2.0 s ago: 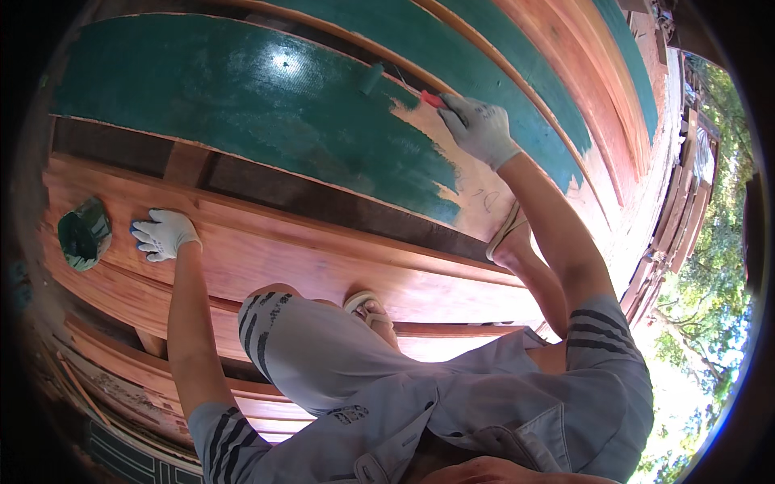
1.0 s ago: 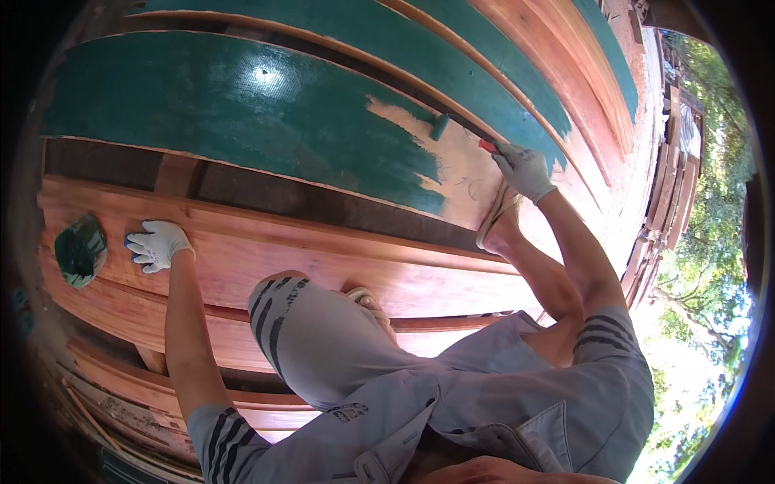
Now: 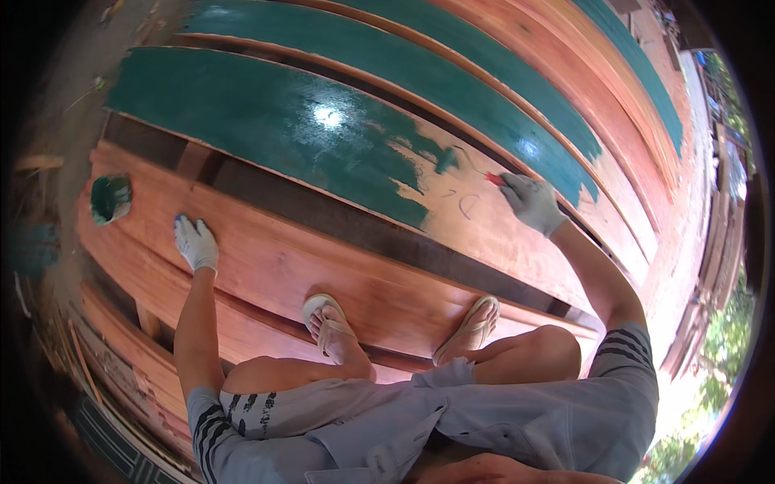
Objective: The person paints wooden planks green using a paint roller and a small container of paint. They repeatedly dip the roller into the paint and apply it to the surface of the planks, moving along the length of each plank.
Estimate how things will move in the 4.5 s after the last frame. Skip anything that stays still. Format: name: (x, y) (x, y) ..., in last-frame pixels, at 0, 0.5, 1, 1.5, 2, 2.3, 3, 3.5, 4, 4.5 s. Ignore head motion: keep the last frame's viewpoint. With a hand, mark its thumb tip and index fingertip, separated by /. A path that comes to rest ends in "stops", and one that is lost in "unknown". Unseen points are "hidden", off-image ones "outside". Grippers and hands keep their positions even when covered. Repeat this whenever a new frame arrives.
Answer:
small paint roller with red handle: (490, 177) (417, 137) (487, 184) (507, 205) (432, 188) (491, 213) (527, 208) (476, 180) (321, 210) (366, 202)
small container of green paint: (110, 200) (110, 200) (110, 200) (110, 200) (110, 200) (110, 200) (121, 189) (150, 203) (231, 233) (349, 204)
left hand: (199, 219)/(184, 213) (273, 309)/(263, 300) (250, 308)/(250, 319) (238, 289)/(241, 298) (160, 232)/(168, 230) (129, 206)/(139, 210) (123, 207)/(129, 203) (146, 221)/(158, 224) (218, 243)/(231, 252) (311, 206)/(308, 210)
right hand: (505, 188)/(504, 178) (434, 147)/(435, 144) (501, 198)/(501, 191) (514, 216)/(514, 207) (455, 197)/(451, 187) (504, 223)/(499, 212) (536, 221)/(536, 207) (487, 193)/(478, 177) (359, 220)/(357, 202) (387, 206)/(388, 200)

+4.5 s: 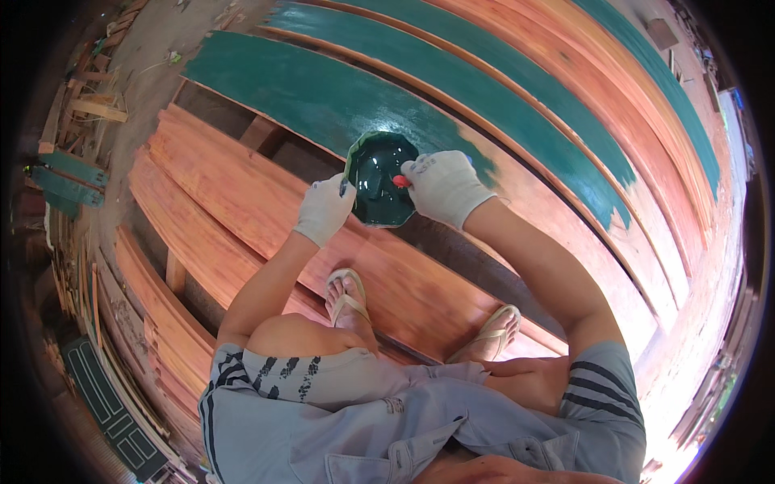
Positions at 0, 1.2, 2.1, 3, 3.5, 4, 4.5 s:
small paint roller with red handle: (398, 180) (484, 182) (516, 213) (548, 235) (468, 194) (584, 284) (554, 210)
small container of green paint: (383, 179) (359, 172) (302, 209) (284, 221) (282, 216) (332, 179) (442, 180)
left hand: (350, 184)/(347, 189) (325, 176)/(320, 182) (270, 224)/(273, 227) (263, 239)/(271, 239) (259, 235)/(267, 237) (299, 192)/(303, 191) (409, 173)/(401, 171)
right hand: (416, 186)/(418, 182) (500, 194)/(497, 181) (527, 229)/(525, 214) (556, 247)/(556, 233) (487, 207)/(483, 199) (591, 296)/(592, 284) (571, 233)/(573, 221)

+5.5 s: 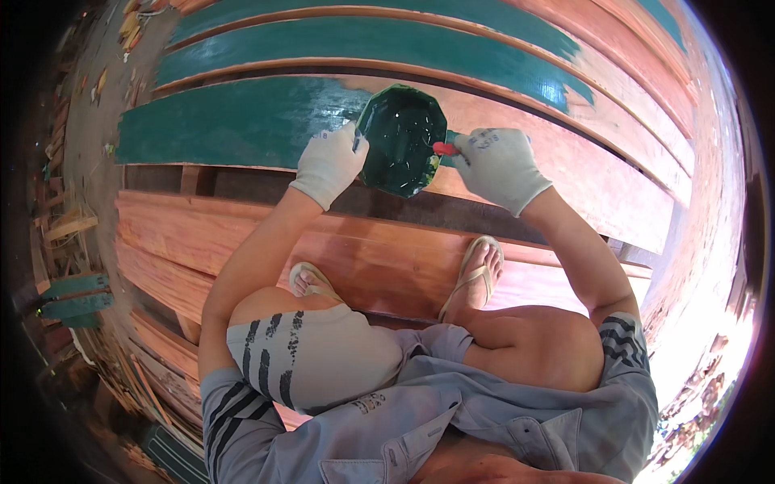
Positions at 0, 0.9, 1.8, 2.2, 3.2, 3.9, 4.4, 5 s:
small paint roller with red handle: (440, 148) (450, 106) (585, 155) (642, 198) (398, 110) (609, 199) (413, 131) (563, 177)
small container of green paint: (400, 140) (311, 150) (260, 176) (271, 168) (257, 200) (257, 193) stops
left hand: (360, 139)/(350, 141) (276, 162)/(276, 168) (223, 193)/(230, 190) (230, 187)/(237, 178) (217, 217)/(225, 212) (220, 208)/(228, 203) (221, 209)/(227, 205) (226, 208)/(232, 201)
right hand: (458, 155)/(463, 148) (478, 114)/(477, 113) (597, 162)/(595, 159) (649, 206)/(648, 201) (416, 113)/(417, 111) (616, 206)/(616, 202) (433, 133)/(437, 129) (574, 183)/(573, 177)

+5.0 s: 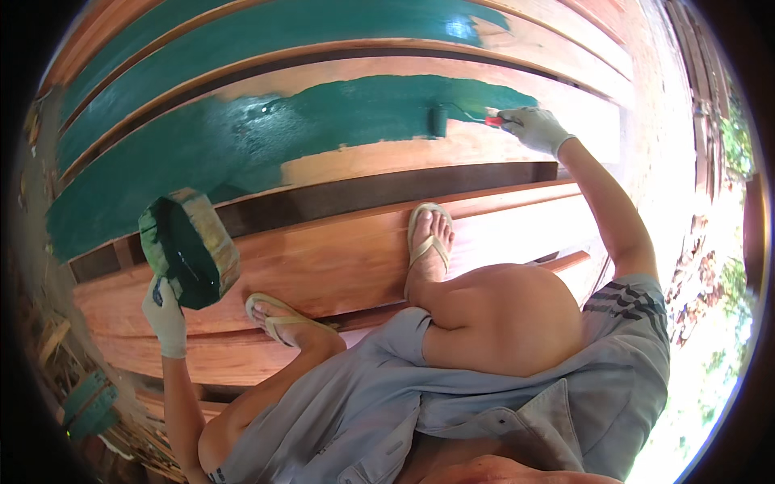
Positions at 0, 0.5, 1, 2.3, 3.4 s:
small paint roller with red handle: (490, 120) (526, 117) (262, 90) (437, 72) (218, 97)
small container of green paint: (189, 248) (191, 243) (194, 253) (197, 234) (194, 258)
left hand: (163, 279)/(166, 269) (164, 277)/(166, 266) (169, 286)/(174, 274) (168, 266)/(174, 257) (170, 291)/(174, 283)
right hand: (504, 123)/(501, 116) (539, 119)/(536, 117) (272, 82)/(283, 82) (452, 73)/(456, 77) (232, 90)/(243, 85)

